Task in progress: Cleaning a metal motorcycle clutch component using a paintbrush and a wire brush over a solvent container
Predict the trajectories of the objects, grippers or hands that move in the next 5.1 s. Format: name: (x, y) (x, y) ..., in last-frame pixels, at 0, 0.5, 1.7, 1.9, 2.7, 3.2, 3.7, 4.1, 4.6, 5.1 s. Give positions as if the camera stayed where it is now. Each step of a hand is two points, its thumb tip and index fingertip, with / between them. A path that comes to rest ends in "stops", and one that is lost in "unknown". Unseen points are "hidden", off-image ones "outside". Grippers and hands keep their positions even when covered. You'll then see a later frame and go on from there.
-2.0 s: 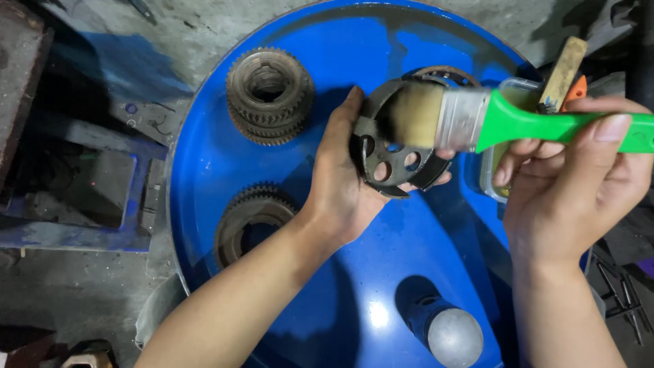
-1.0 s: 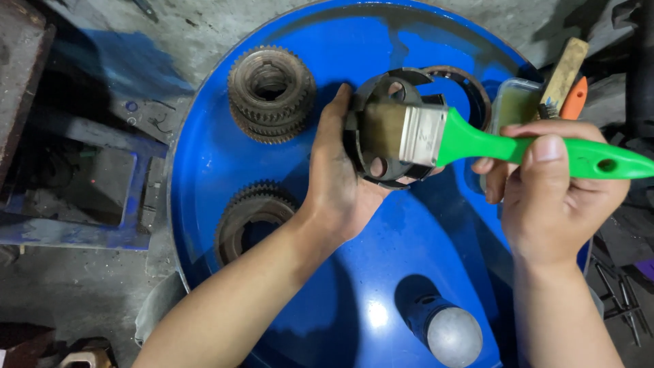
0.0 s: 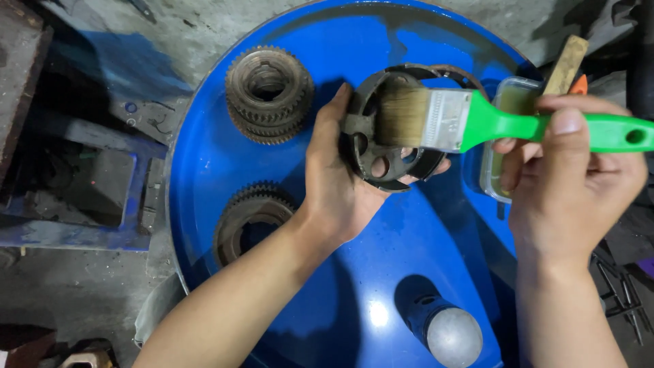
perforated metal clutch basket: (394, 130) (390, 127) (393, 122) (391, 119) (403, 112) (402, 116) (396, 117) (398, 118) (390, 115) (390, 114)
green-handled paintbrush: (495, 123) (490, 126) (484, 139) (479, 137) (486, 140) (470, 147) (478, 131) (507, 126) (501, 128) (499, 126)
left hand: (343, 88)/(421, 86) (339, 85)/(412, 92) (335, 82)/(393, 74) (330, 80)/(391, 74) (342, 74)/(403, 72) (343, 76)/(401, 80) (339, 79)/(395, 79) (346, 79)/(402, 81) (336, 78)/(389, 73) (335, 80)/(391, 69)
right hand: (570, 109)/(545, 114) (555, 111)/(558, 125) (581, 136)/(533, 122) (564, 129)/(525, 121) (586, 153)/(556, 133) (559, 162)/(533, 137) (564, 151)/(538, 126) (625, 147)/(590, 126) (611, 140)/(578, 123) (605, 140)/(574, 119)

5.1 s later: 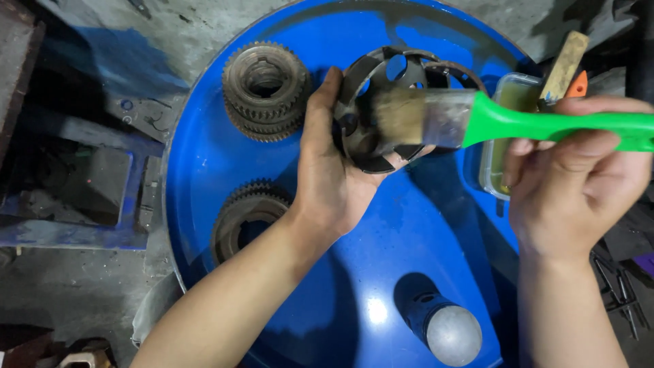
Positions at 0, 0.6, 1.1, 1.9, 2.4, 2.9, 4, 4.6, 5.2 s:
green-handled paintbrush: (499, 122) (464, 149) (473, 136) (474, 139) (468, 137) (515, 117) (501, 120) (480, 126) (534, 119)
left hand: (332, 75)/(389, 64) (339, 74)/(381, 89) (334, 74)/(395, 66) (327, 77)/(375, 53) (335, 76)/(400, 66) (333, 76)/(387, 51) (330, 79)/(383, 57) (330, 74)/(398, 70) (323, 77)/(385, 65)
right hand: (607, 136)/(575, 115) (541, 159)/(524, 136) (548, 147)/(532, 127) (561, 143)/(540, 127) (544, 142)/(521, 130) (626, 119)/(588, 107) (602, 101)/(559, 134) (581, 128)/(533, 117) (644, 121)/(611, 116)

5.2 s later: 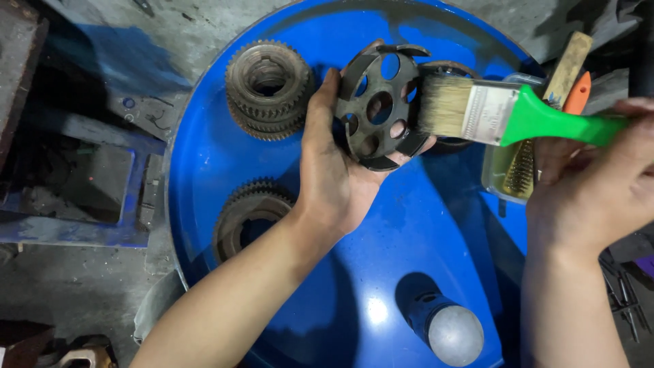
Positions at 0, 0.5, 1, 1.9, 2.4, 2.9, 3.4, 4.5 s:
green-handled paintbrush: (538, 120) (563, 120) (581, 120) (549, 121) (517, 109) stops
small black wire brush: hidden (541, 176) (541, 176) (541, 176) (541, 176) (547, 165) (549, 144) (595, 130)
left hand: (329, 75)/(390, 64) (320, 79)/(374, 56) (322, 79)/(380, 56) (327, 78)/(391, 64) (327, 81)/(380, 56) (327, 82)/(382, 59) (327, 83)/(380, 59) (328, 82)/(391, 65)

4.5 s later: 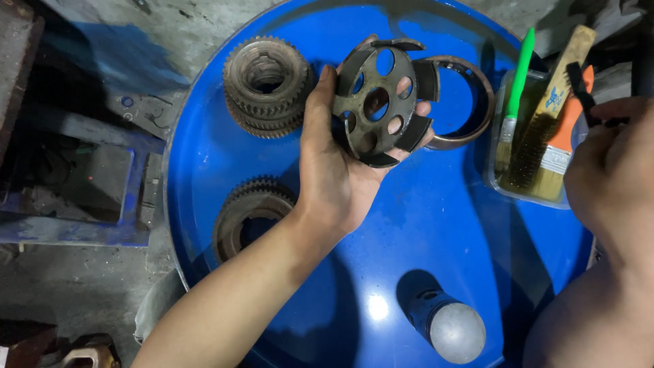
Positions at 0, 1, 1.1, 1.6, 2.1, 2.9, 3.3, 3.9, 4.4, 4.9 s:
perforated metal clutch basket: (383, 102) (394, 107) (393, 108) (398, 108) (411, 117) (409, 133) (405, 130) (409, 136) (400, 130) (398, 129)
small black wire brush: (594, 121) (443, 134) (456, 130) (469, 131) (463, 144) (482, 138) (473, 142) (453, 161) (481, 140) (460, 156)
left hand: (322, 75)/(386, 58) (333, 73)/(402, 59) (334, 73)/(405, 64) (336, 73)/(406, 61) (355, 73)/(410, 43) (361, 75)/(430, 54) (358, 76)/(423, 66) (365, 80)/(431, 62) (350, 76)/(416, 54) (345, 77)/(412, 57)
right hand: (612, 123)/(606, 113) (460, 144)/(453, 121) (473, 134)/(468, 113) (480, 133)/(493, 132) (470, 137)/(510, 131) (493, 131)/(534, 127) (486, 129)/(521, 137) (467, 143)/(503, 149) (490, 127)/(530, 134) (474, 142)/(511, 145)

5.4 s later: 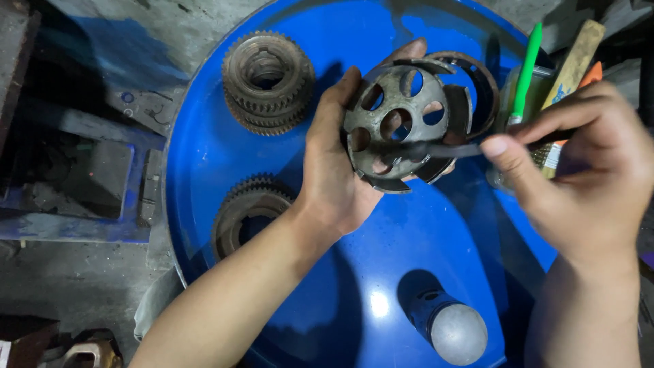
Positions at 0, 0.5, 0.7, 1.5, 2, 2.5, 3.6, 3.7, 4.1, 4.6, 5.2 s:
small black wire brush: (480, 148) (484, 142) (459, 155) (474, 143) (484, 137) (462, 153) (475, 135) (477, 133) (474, 141) (459, 146) (454, 152)
right hand: (487, 133)/(530, 137) (490, 131)/(534, 129) (469, 140)/(507, 141) (482, 130)/(521, 129) (486, 124)/(511, 127) (472, 137)/(493, 139) (483, 122)/(507, 129) (485, 120)/(509, 130) (477, 136)/(505, 138) (467, 142)/(493, 146) (462, 143)/(492, 150)

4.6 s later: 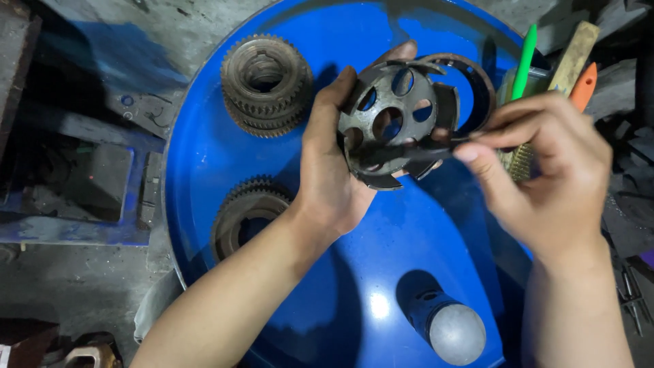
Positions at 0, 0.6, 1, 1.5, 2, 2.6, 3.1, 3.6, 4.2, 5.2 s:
perforated metal clutch basket: (396, 125) (397, 126) (401, 129) (409, 138) (404, 133) stops
small black wire brush: (455, 146) (450, 152) (460, 140) (471, 132) (473, 130) (474, 127) (494, 117) (460, 138) (467, 137) (483, 124)
left hand: (343, 75)/(411, 53) (345, 73)/(413, 53) (350, 76)/(421, 56) (366, 81)/(419, 85) (359, 76)/(427, 62) (361, 77)/(428, 66) (360, 78)/(428, 64) stops
right hand: (463, 142)/(488, 146) (458, 144)/(488, 150) (476, 128)/(498, 135) (481, 129)/(503, 133) (488, 118)/(509, 129) (490, 116)/(515, 127) (501, 110)/(529, 124) (480, 129)/(492, 132) (475, 131)/(491, 136) (491, 118)/(508, 123)

